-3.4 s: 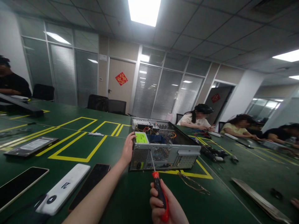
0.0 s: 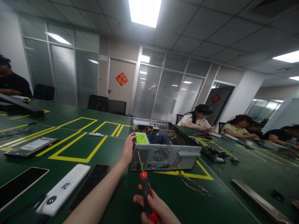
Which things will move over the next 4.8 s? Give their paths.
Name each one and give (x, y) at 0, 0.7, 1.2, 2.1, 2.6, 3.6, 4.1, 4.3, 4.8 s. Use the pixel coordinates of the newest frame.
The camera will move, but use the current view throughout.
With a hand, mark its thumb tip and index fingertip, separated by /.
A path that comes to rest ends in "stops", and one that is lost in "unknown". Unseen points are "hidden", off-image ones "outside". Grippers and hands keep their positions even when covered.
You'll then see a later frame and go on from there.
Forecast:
red and black screwdriver: (145, 184) (147, 185) (147, 184) (163, 181) (157, 183) (155, 183) (159, 184) (156, 183) (162, 183)
right hand: (150, 193)/(140, 188) (144, 194)/(151, 180) (145, 190)/(150, 181) (170, 187)/(160, 190) (166, 193)/(153, 186) (162, 200)/(151, 187) (167, 188)/(154, 184) (166, 198)/(154, 183) (167, 184)/(157, 189)

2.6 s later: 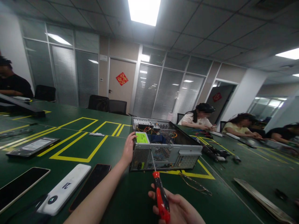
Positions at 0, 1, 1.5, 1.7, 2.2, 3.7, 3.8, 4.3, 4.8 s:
red and black screwdriver: (158, 183) (156, 182) (160, 184) (157, 183) (163, 183) (157, 184) (156, 185) (147, 187) (147, 188)
right hand: (167, 193)/(154, 185) (163, 199)/(152, 186) (169, 187)/(155, 184) (167, 197)/(155, 183) (168, 184)/(158, 188) (163, 199)/(153, 183) (162, 200)/(152, 184) (155, 200)/(142, 185) (154, 202)/(144, 185)

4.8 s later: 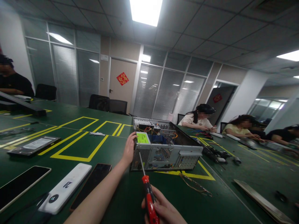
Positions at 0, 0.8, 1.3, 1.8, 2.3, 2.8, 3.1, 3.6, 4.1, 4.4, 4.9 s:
right hand: (154, 203)/(144, 185) (153, 201)/(144, 184) (154, 199)/(144, 186) (156, 197)/(148, 188) (158, 193)/(148, 190) (153, 183)/(144, 194) (154, 182)/(146, 193) (151, 185)/(144, 197) (152, 187)/(143, 198) (151, 184)/(139, 192) (148, 186)/(136, 192)

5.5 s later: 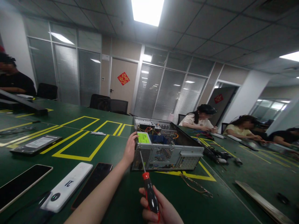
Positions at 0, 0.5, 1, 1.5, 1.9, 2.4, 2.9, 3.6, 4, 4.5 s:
red and black screwdriver: (148, 184) (146, 185) (151, 183) (151, 184) (152, 182) (159, 187) (159, 186) (162, 185) stops
right hand: (151, 185)/(140, 189) (150, 185)/(140, 192) (155, 182)/(151, 191) (153, 180)/(148, 189) (158, 180)/(152, 186) (164, 184)/(155, 189) (164, 182)/(155, 186) (164, 183)/(160, 194) (166, 181)/(156, 188) (163, 181)/(155, 190)

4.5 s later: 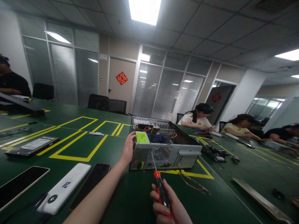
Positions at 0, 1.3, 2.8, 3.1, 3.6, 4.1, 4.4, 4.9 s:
right hand: (161, 180)/(154, 189) (161, 180)/(156, 191) (166, 181)/(160, 192) (161, 181)/(151, 185) (162, 179)/(157, 189) (166, 180)/(162, 183) (164, 181)/(159, 183) (158, 182)/(150, 189)

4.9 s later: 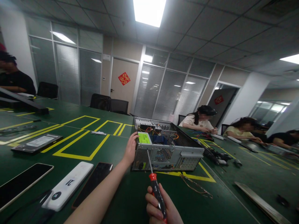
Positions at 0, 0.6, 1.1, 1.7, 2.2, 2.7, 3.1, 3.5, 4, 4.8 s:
red and black screwdriver: (155, 185) (149, 185) (149, 186) (146, 183) (147, 181) (141, 184) (146, 181) (146, 183) (150, 183) (153, 186)
right hand: (160, 184)/(151, 190) (154, 182)/(146, 189) (154, 183)/(146, 190) (154, 185)/(140, 186) (157, 191)/(141, 190) (155, 193)/(137, 187) (155, 195)/(140, 188) (159, 188)/(143, 186) (156, 188)/(146, 190) (151, 196)/(148, 193)

